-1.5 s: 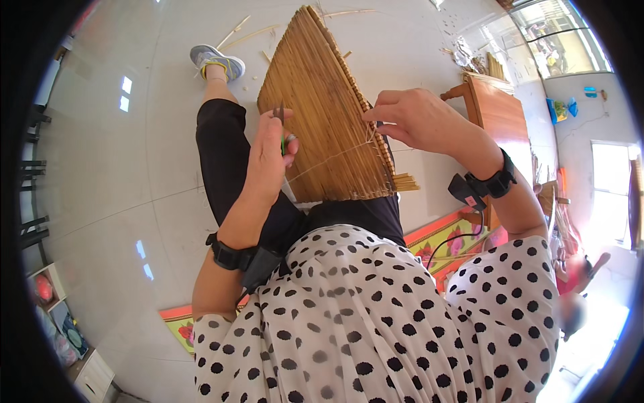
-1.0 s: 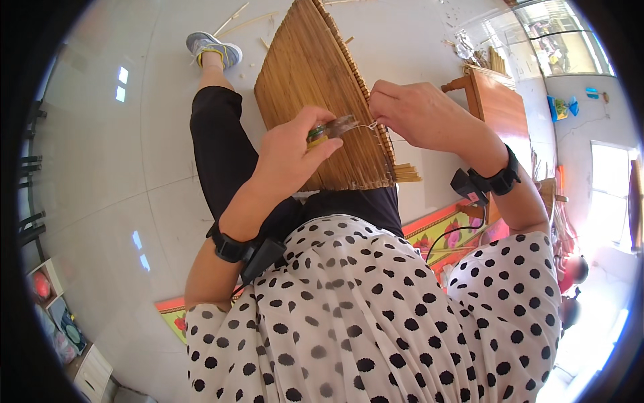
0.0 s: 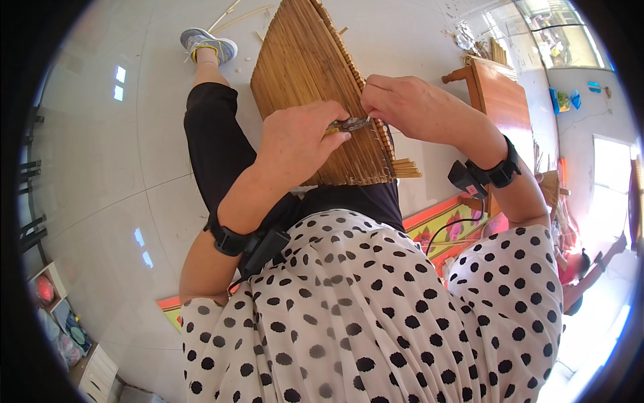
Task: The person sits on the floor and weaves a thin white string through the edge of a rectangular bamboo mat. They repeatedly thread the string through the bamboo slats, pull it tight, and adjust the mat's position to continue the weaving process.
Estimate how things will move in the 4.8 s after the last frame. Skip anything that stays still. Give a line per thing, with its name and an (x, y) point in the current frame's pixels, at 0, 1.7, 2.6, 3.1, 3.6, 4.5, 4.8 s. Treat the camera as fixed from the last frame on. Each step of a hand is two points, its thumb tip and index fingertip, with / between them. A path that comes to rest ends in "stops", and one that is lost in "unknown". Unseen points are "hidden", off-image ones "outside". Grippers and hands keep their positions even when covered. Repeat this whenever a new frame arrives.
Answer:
bamboo slat mat: (312, 86) (336, 96) (336, 96) (336, 96) (336, 96) (336, 96) (326, 85)
pliers with green and yellow handles: (342, 126) (210, 129) (462, 136) (489, 199) (486, 196) (493, 198) (496, 198)
thin white string: (370, 120) (285, 186) (285, 186) (285, 186) (285, 186) (350, 127) (353, 126)
left hand: (343, 136)/(337, 122) (226, 135)/(219, 115) (364, 99)/(353, 41) (244, 89)/(237, 64) (184, 130)/(177, 112) (341, 131)/(340, 110) (359, 124)/(355, 119)
right hand: (376, 116)/(377, 109) (439, 64)/(442, 65) (455, 140)/(449, 141) (483, 212)/(481, 209) (483, 213)/(481, 213) (487, 159)/(484, 157) (386, 124)/(376, 118)

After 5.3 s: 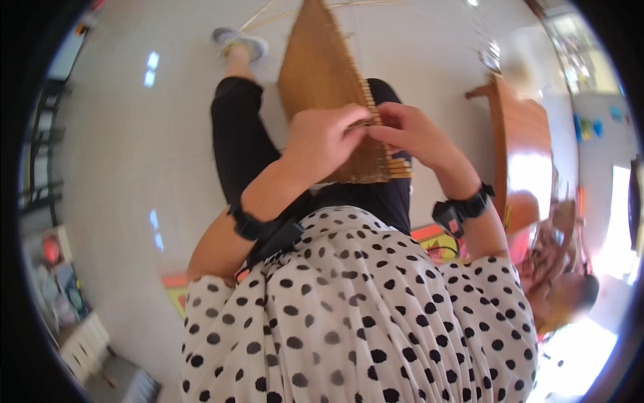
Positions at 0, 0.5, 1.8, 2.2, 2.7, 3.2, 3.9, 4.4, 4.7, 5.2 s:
pliers with green and yellow handles: (510, 214) (510, 214) (504, 223) (441, 246) hidden hidden hidden hidden hidden hidden
thin white string: (366, 124) (331, 156) (302, 202) (315, 196) (305, 202) (334, 128) (278, 166) (294, 158) (270, 174) (191, 208)
left hand: (361, 129)/(362, 118) (357, 104)/(351, 109) (314, 107)/(305, 109) (323, 95)/(310, 102) (312, 115)/(308, 119) (326, 137)/(324, 129) (211, 231)/(208, 226) (243, 209)/(240, 199) (198, 207)/(207, 208) (131, 219)/(151, 236)
right hand: (367, 128)/(370, 126) (409, 110)/(396, 113) (495, 229)/(493, 231) (439, 249)/(434, 247) (426, 236)/(426, 239) (411, 128)/(408, 120) (432, 104)/(419, 99) (443, 96)/(434, 90) (465, 103)/(455, 80) (261, 207)/(243, 203)

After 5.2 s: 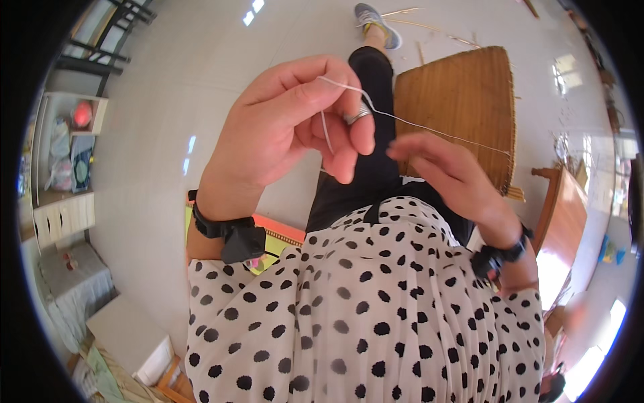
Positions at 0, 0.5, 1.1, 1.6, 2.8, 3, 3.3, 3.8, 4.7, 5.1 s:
thin white string: (397, 118) (388, 98) (412, 99) (392, 95) (392, 92) (394, 97) (396, 95) (395, 95) (403, 94) (404, 93)
metal sewing needle: hidden (425, 182) (342, 97) (254, 34) (489, 155) (486, 154) (488, 145) stops
left hand: (326, 77)/(337, 110) (333, 42)/(335, 42) (433, 175)/(445, 173) (227, 7)/(237, 8) (482, 154)/(483, 154) (475, 153)/(477, 153) (478, 146)/(481, 142) stops
right hand: (418, 163)/(398, 151) (434, 158)/(408, 139) (443, 152)/(423, 137) (527, 173)/(519, 165) (487, 165)/(485, 153) stops

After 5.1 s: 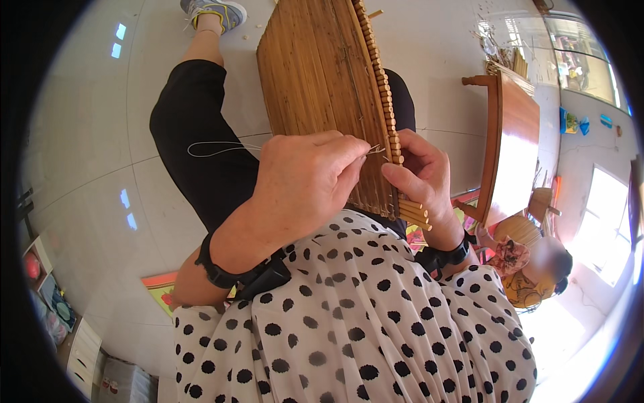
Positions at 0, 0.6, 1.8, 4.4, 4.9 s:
bamboo slat mat: (326, 89) (319, 101) (289, 126) (348, 127) (349, 123)
thin white string: (211, 149) (213, 151) (201, 163) hidden hidden
metal sewing needle: (374, 148) (346, 159) (298, 179) hidden hidden
left hand: (355, 157)/(361, 147) (325, 170)/(332, 163) (283, 192)/(287, 178) unknown
right hand: (382, 169)/(381, 145) (357, 183)/(357, 156) (331, 220)/(320, 161) (379, 202)/(376, 175) (380, 191)/(379, 169)

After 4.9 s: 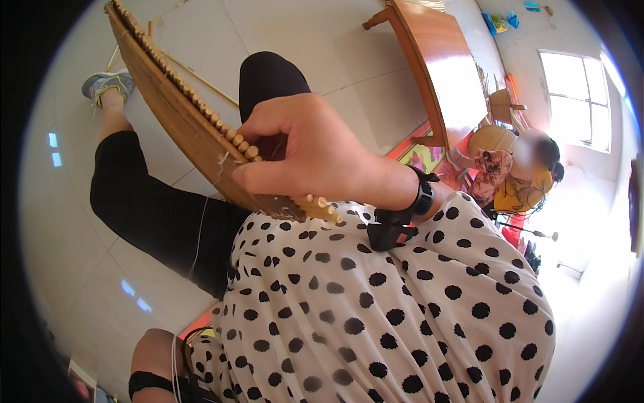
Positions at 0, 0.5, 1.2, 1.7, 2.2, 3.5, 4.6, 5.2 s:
bamboo slat mat: (196, 129) (202, 122) (186, 124) (186, 126) hidden (171, 134) (157, 166) (161, 167)
thin white string: hidden (184, 241) (132, 228) (133, 230) (131, 230) (142, 222) (133, 240) (137, 240)
metal sewing needle: hidden hidden (229, 154) (229, 154) (226, 156) (205, 187) (180, 221) (187, 221)
right hand: (249, 175)/(249, 152) (249, 138)/(259, 127) (265, 155)/(262, 138) (265, 156)/(260, 140) unknown

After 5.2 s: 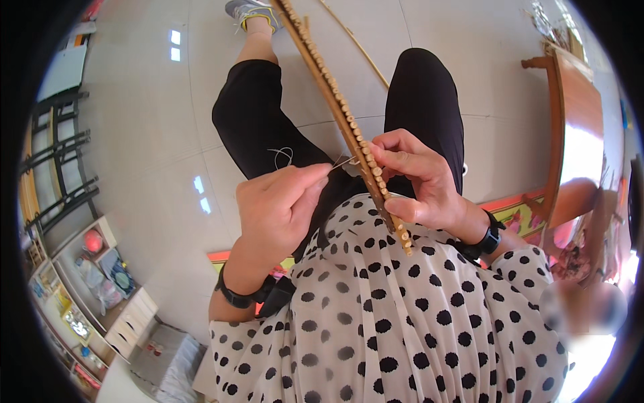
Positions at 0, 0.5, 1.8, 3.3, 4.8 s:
bamboo slat mat: (337, 109) (326, 80) (328, 77) (315, 95) outside
thin white string: (283, 156) (299, 150) (308, 150) hidden outside
metal sewing needle: (341, 164) (327, 165) (320, 163) (357, 146) hidden
left hand: (318, 178)/(326, 168) (306, 177)/(312, 165) (300, 179)/(305, 168) (323, 164)/(311, 162) outside
right hand: (389, 205)/(364, 149) (373, 209)/(356, 150) (370, 209)/(354, 145) (366, 212)/(347, 154) (482, 44)/(511, 16)

